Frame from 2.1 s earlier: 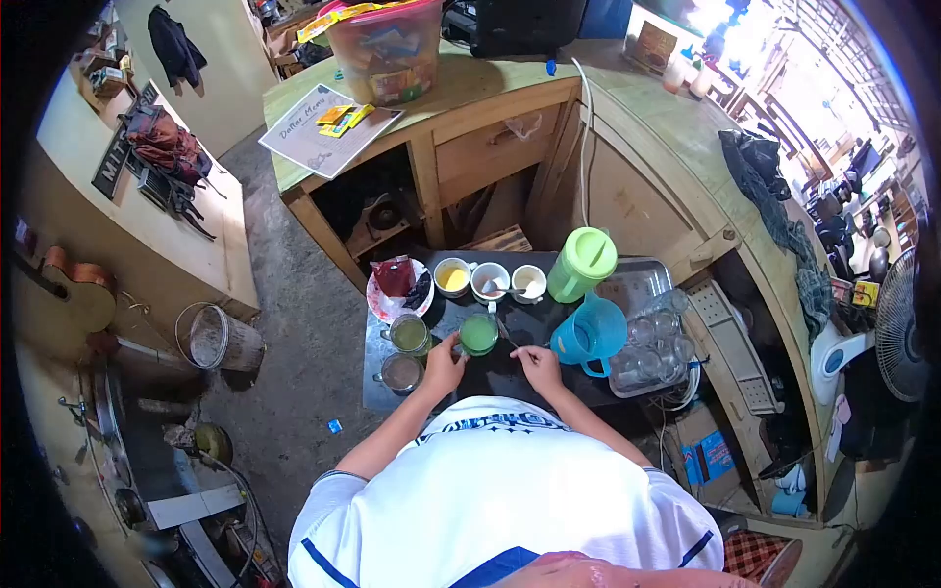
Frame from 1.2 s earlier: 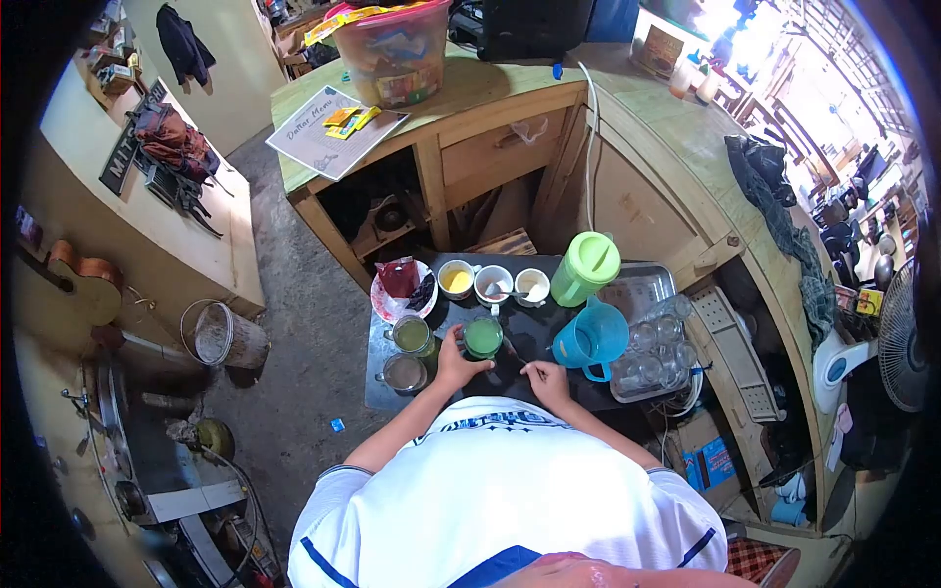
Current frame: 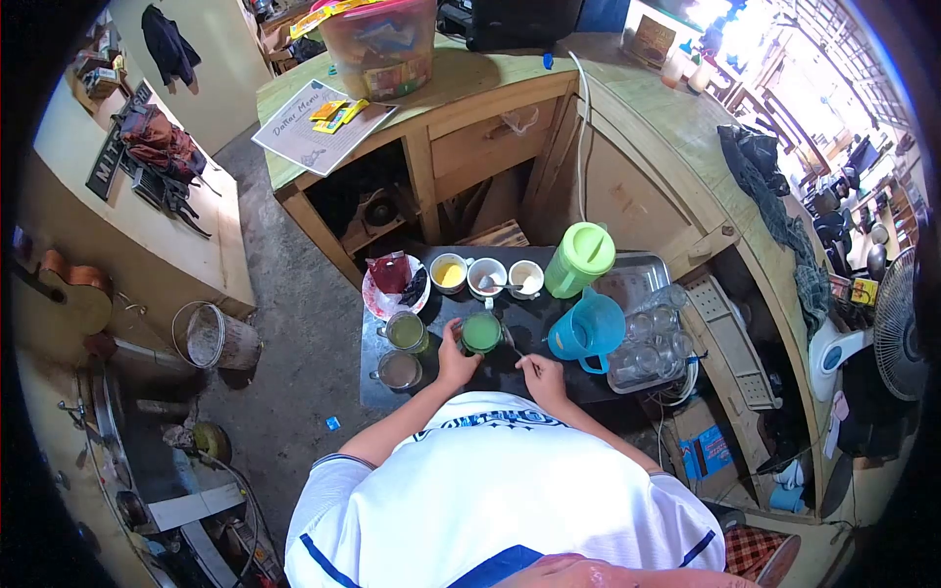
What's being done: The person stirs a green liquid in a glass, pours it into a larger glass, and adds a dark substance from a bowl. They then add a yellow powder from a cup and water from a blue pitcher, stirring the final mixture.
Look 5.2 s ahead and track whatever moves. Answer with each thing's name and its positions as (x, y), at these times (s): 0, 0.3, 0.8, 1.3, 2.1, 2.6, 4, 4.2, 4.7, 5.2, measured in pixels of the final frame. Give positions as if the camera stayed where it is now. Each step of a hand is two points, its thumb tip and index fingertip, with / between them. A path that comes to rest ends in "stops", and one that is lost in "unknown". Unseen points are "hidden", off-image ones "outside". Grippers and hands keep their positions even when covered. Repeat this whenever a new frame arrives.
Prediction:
metal spoon: (513, 344) (515, 352) (515, 338) (519, 345) (521, 357) (523, 340) (504, 348) (496, 347) (490, 340) (504, 320)
left hand: (487, 355)/(457, 319) (483, 357)/(459, 322) (487, 355)/(463, 320) (483, 354)/(462, 316) (490, 362)/(466, 320) (485, 359)/(464, 323) (490, 359)/(469, 353) stops
right hand: (524, 359)/(520, 365) (528, 364)/(525, 369) (525, 357)/(521, 361) (530, 359)/(526, 363) (534, 371)/(532, 376) (531, 353)/(528, 358) (518, 344)/(527, 343) (511, 348)/(520, 347) (507, 334)/(515, 334) (518, 326)/(527, 330)

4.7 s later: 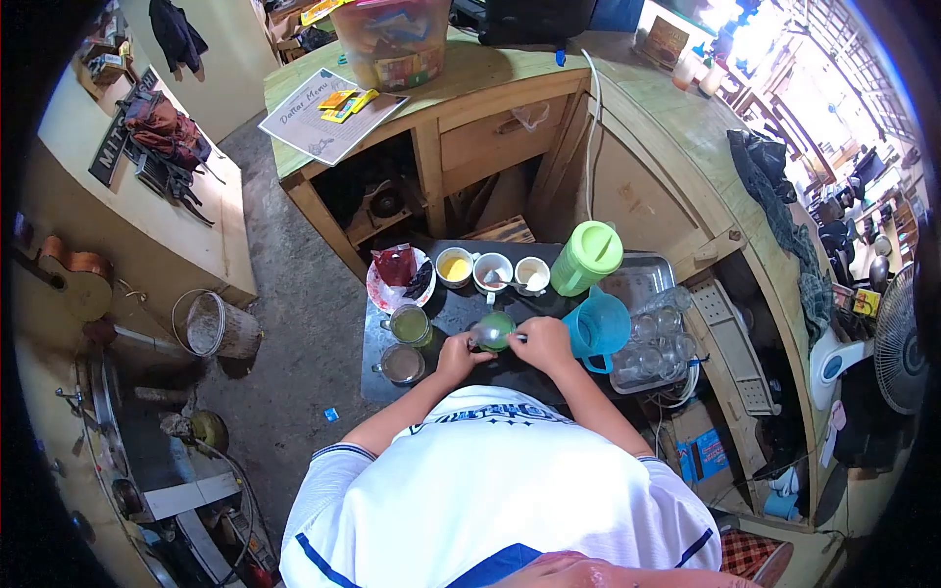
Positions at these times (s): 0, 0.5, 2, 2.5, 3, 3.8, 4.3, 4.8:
metal spoon: (496, 337) (511, 316) (499, 333) (481, 339) (489, 341) (504, 346) (491, 345) (515, 321)
right hand: (513, 331)/(521, 331) (524, 323)/(533, 328) (511, 339)/(522, 338) (501, 339)/(510, 341) (507, 347)/(511, 353) (519, 352)/(525, 359) (508, 349)/(517, 356) (528, 331)/(536, 340)

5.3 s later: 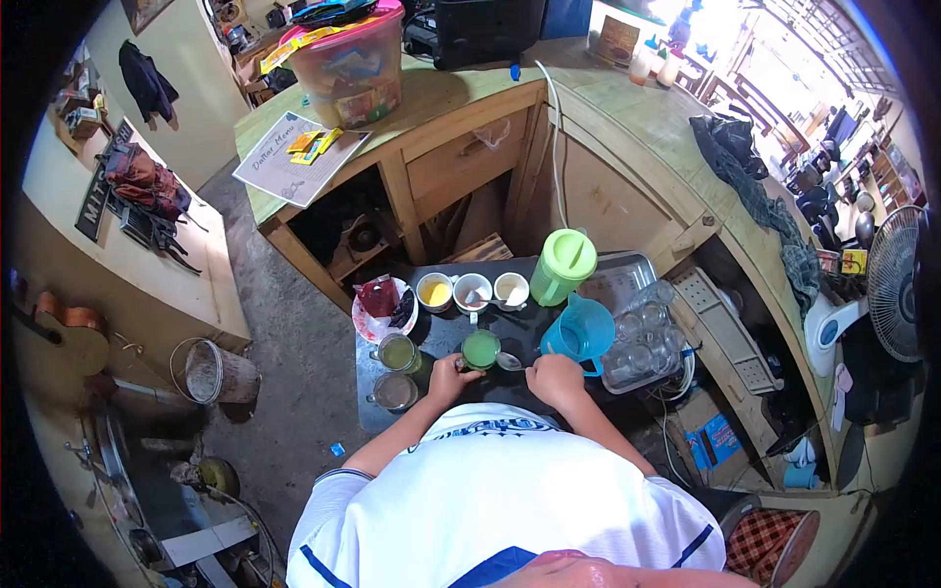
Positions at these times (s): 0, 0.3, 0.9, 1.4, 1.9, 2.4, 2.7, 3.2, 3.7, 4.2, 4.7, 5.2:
metal spoon: (515, 365) (514, 361) (490, 328) (469, 352) (500, 371) (501, 335) (469, 357) (484, 328) (501, 344) (489, 336) (492, 347) (489, 355)
right hand: (529, 371)/(538, 375) (528, 371)/(536, 377) (504, 338)/(512, 347) (488, 355)/(497, 361) (516, 377)/(523, 381) (514, 347)/(520, 351) (488, 361)/(496, 363) (498, 340)/(505, 346) (514, 349)/(521, 353) (503, 349)/(509, 353) (493, 348)/(492, 334) (490, 359)/(493, 356)

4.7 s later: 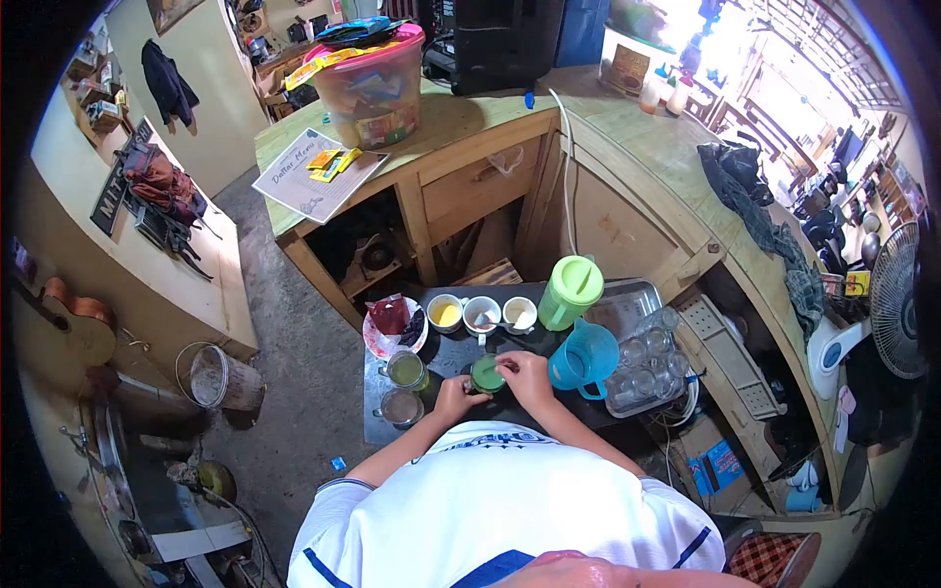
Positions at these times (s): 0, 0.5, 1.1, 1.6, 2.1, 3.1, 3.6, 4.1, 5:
right hand: (499, 368)/(500, 354) (497, 379)/(500, 376) (500, 376)/(505, 375) stops

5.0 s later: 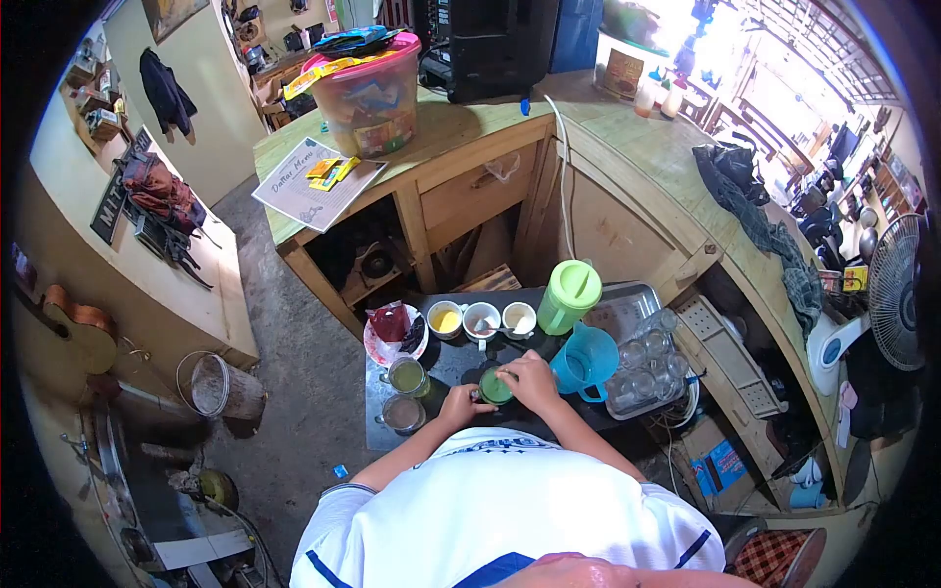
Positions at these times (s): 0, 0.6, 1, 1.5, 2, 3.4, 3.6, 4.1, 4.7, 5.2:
glass mug of bright green drink: (496, 387) (496, 386) (495, 387) (495, 386) (496, 386) (495, 387) (495, 386) (495, 386) (482, 392) (473, 404)
metal spoon: (498, 376) (499, 379) (499, 380) (496, 375) (498, 381) (498, 376) (498, 382) (496, 376) (481, 386) (465, 396)
left hand: (495, 409)/(481, 398) (495, 410)/(482, 398) (496, 410)/(480, 399) (495, 409)/(479, 399) (496, 409)/(482, 399) (495, 409)/(482, 398) (495, 409)/(480, 399) (495, 408)/(481, 396) (486, 414)/(468, 408) (475, 423)/(458, 422)
right hand: (500, 376)/(503, 373) (501, 377)/(502, 375) (499, 379)/(502, 377) (496, 373)/(500, 370) (499, 379)/(504, 377) (498, 375)/(503, 374) (499, 379)/(502, 379) (497, 376)/(501, 372) (483, 387)/(486, 385) (464, 395)/(466, 390)

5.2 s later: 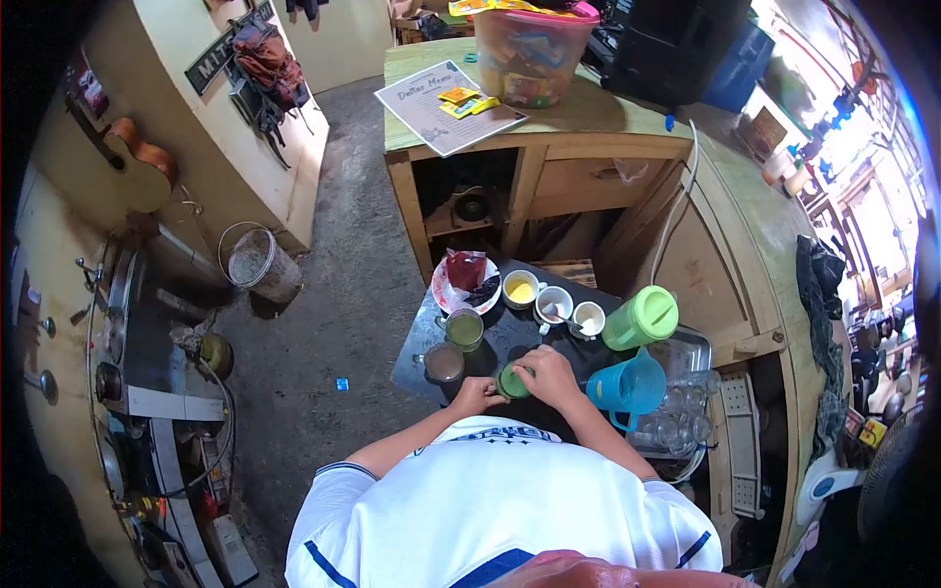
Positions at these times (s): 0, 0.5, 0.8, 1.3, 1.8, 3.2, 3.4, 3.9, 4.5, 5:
glass mug of bright green drink: (513, 381) (492, 351) (448, 337) (401, 340) (367, 347) (366, 348) (368, 345) (372, 344) (386, 342) (395, 337)
metal spoon: (516, 372) (497, 344) (447, 325) (392, 331) (353, 345) (350, 332) (349, 331) (362, 334) (374, 329) (389, 323)
left hand: (508, 400)/(491, 392) (495, 380)/(472, 377) (455, 367)/(445, 356) (421, 367)/(406, 372) (388, 366)/(377, 372) (387, 365)/(376, 369) (387, 362)/(376, 374) (392, 363)/(382, 370) (406, 362)/(394, 364) (417, 358)/(403, 365)
right hand: (517, 371)/(519, 367) (498, 346)/(502, 341) (446, 330)/(451, 320) (388, 331)/(392, 324) (353, 346)/(357, 339) (349, 338)/(352, 329) (351, 336)/(353, 328) (358, 338)/(361, 329) (372, 334)/(375, 327) (389, 329)/(393, 320)

